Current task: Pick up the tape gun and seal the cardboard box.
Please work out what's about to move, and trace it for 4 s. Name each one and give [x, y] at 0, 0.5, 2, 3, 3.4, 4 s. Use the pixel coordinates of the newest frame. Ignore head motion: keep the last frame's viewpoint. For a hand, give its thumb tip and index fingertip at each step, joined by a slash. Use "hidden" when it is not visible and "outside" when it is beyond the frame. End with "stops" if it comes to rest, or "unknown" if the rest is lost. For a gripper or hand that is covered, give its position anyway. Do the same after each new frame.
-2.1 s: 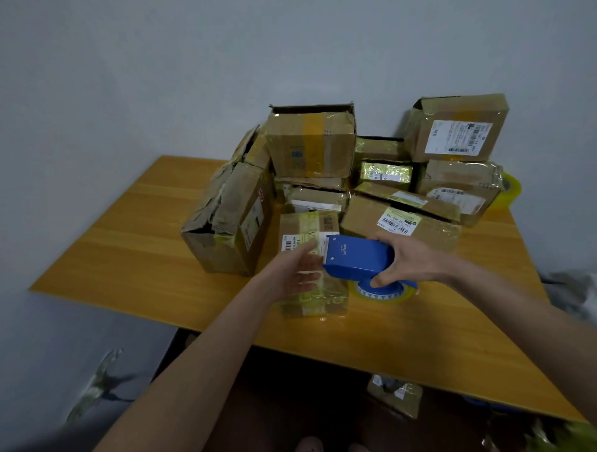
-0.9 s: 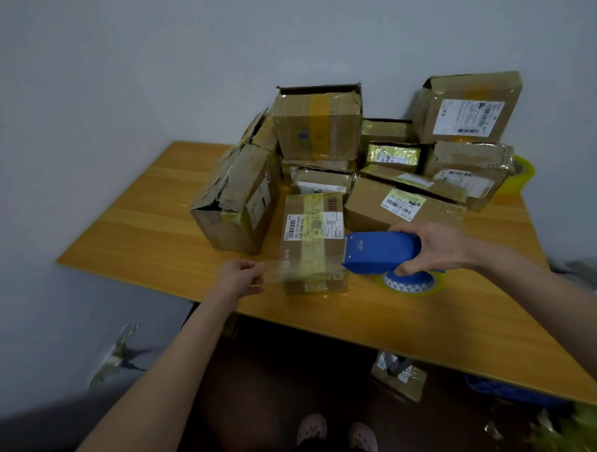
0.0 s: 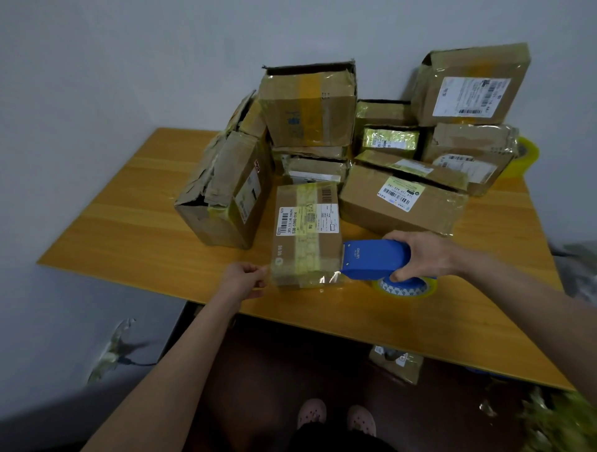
blue tape gun with tape roll: [384, 263] [382, 264] [381, 268] [443, 277] [445, 272] [445, 272]
left hand: [266, 269]/[263, 273] [297, 265]/[299, 239] [334, 299]/[344, 252] [323, 246]/[324, 234] [271, 264]/[271, 244] [281, 266]/[274, 261]
right hand: [390, 278]/[377, 247] [385, 283]/[376, 250] [380, 280]/[373, 256] [437, 259]/[452, 272] [363, 250]/[365, 239] [333, 262]/[343, 246]

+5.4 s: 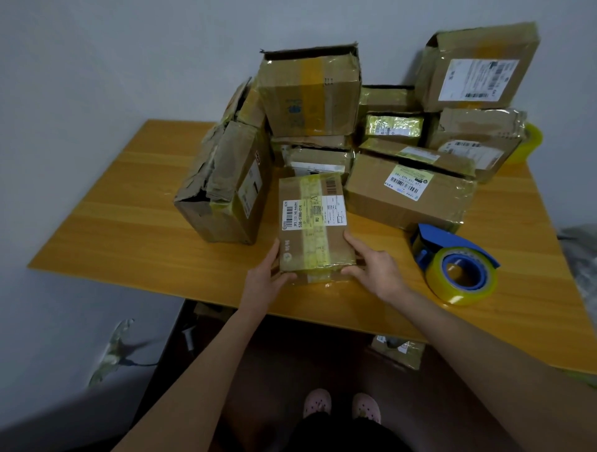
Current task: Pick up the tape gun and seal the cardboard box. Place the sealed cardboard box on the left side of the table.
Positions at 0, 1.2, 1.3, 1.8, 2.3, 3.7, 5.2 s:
small cardboard box with yellow tape stripe: [314, 226] [314, 226] [314, 225] [298, 183] [190, 90] [128, 136] [140, 138]
wide cardboard box with split label: [410, 185] [410, 185] [410, 185] [410, 185] [410, 185] hidden [392, 188]
left hand: [294, 276]/[274, 237] [285, 241]/[277, 242] [292, 238]/[283, 237] [259, 180]/[254, 180] [148, 97]/[145, 99] [109, 145]/[107, 141] [364, 143]/[372, 121]
right hand: [341, 270]/[347, 228] [337, 240]/[346, 237] [332, 238]/[344, 232] [315, 187]/[328, 181] [198, 88]/[224, 79] [126, 148]/[143, 140] [381, 149]/[403, 129]

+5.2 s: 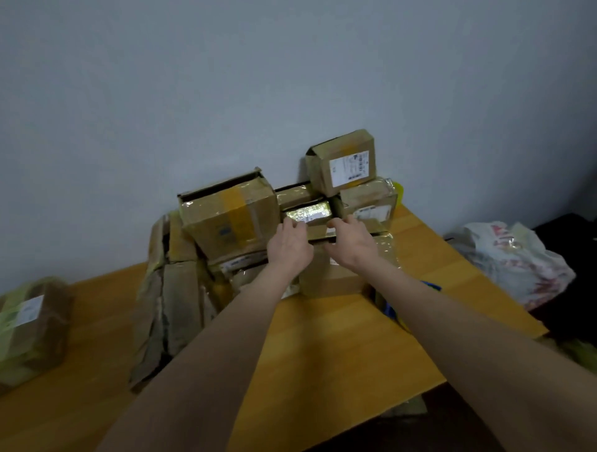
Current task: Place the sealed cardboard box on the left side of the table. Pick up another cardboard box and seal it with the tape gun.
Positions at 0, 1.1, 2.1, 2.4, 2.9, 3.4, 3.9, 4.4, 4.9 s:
blue tape gun with tape roll: [396, 309] [396, 309] [430, 248] [421, 248] [426, 240] stops
wide cardboard box with split label: [338, 264] [353, 247] [363, 246] [363, 243] [355, 252] [378, 287] [386, 287] [391, 289] [395, 288]
left hand: [306, 241]/[303, 222] [395, 230]/[385, 225] [382, 259]/[374, 258] [364, 250]/[356, 247] [325, 265]/[300, 267] [345, 293]/[312, 285] [381, 308]/[345, 277] [397, 325]/[348, 277] [399, 329]/[358, 278]
right hand: [323, 241]/[330, 220] [415, 259]/[412, 246] [442, 250]/[445, 248] [426, 241]/[430, 242] [380, 257]/[380, 224] [408, 276]/[406, 256] [408, 275]/[406, 262] [408, 288]/[392, 258] [392, 278]/[378, 262]

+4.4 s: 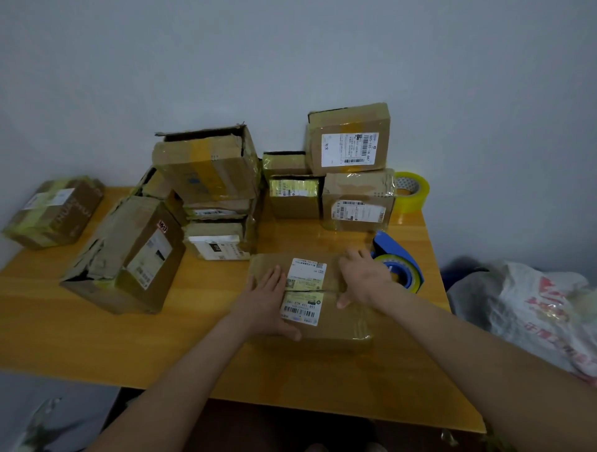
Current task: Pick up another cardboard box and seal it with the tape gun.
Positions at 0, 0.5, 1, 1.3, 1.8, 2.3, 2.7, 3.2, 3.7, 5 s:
blue tape gun with tape roll: [397, 261] [397, 261] [389, 270] [388, 244] [296, 261] [299, 268] [299, 267] [284, 268] [300, 273] [292, 279]
wide cardboard box with split label: [308, 298] [308, 299] [308, 298] [307, 300] [302, 311] [298, 314] [298, 314] [298, 314] [298, 314] [303, 313]
left hand: [300, 336]/[284, 268] [300, 341]/[291, 273] [300, 342]/[289, 273] [300, 340]/[292, 274] [297, 340]/[278, 274] [267, 261]/[271, 269] [256, 254]/[262, 267] [249, 269]/[254, 270] [235, 277]/[234, 282] [266, 305]/[260, 276]
right hand: [336, 305]/[344, 266] [321, 288]/[325, 264] [398, 276]/[411, 283] [397, 248]/[404, 238] [291, 270]/[300, 252] [308, 288]/[308, 262] [307, 288]/[306, 259] [289, 283]/[282, 242] [302, 290]/[296, 249] [292, 296]/[283, 251]

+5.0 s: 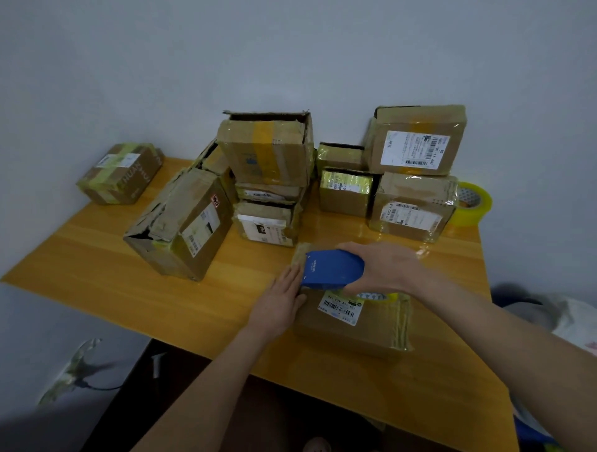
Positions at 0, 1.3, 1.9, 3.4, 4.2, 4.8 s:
blue tape gun with tape roll: [340, 271] [436, 290] [419, 294] [463, 328] [442, 317] [465, 288]
wide cardboard box with split label: [347, 306] [351, 297] [343, 288] [353, 284] [351, 283] [346, 280]
left hand: [306, 291]/[304, 263] [341, 305]/[334, 273] [381, 329]/[363, 276] [393, 329]/[396, 282] [395, 323]/[396, 282] [405, 302]/[394, 269]
right hand: [337, 288]/[332, 242] [439, 305]/[427, 267] [423, 316]/[417, 275] [468, 347]/[454, 300] [446, 333]/[436, 298] [457, 280]/[470, 279]

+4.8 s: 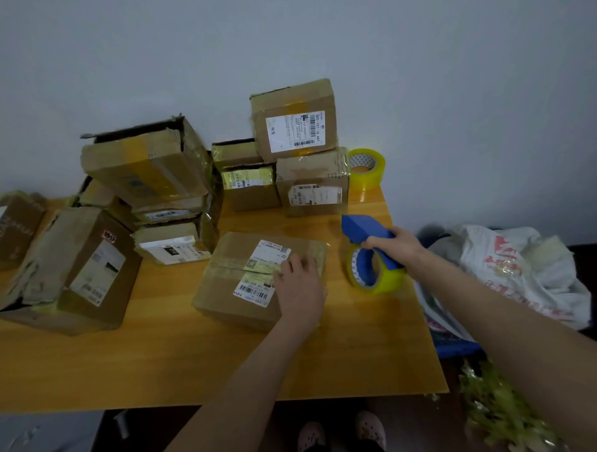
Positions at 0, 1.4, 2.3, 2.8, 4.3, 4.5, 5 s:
blue tape gun with tape roll: [371, 250] [309, 236] [300, 263] [322, 259] [321, 268] [313, 275] [324, 278]
wide cardboard box with split label: [260, 279] [245, 253] stops
left hand: [324, 280]/[307, 252] [257, 230]/[272, 250] [191, 287]/[192, 293] [191, 294]/[193, 301] [218, 293]/[220, 268] [253, 308]/[254, 268] [257, 315]/[263, 273]
right hand: [361, 245]/[374, 239] [322, 261]/[305, 222] [305, 275]/[284, 239] [331, 269]/[309, 241] [329, 283]/[313, 253] [317, 293]/[307, 257] [332, 294]/[313, 255]

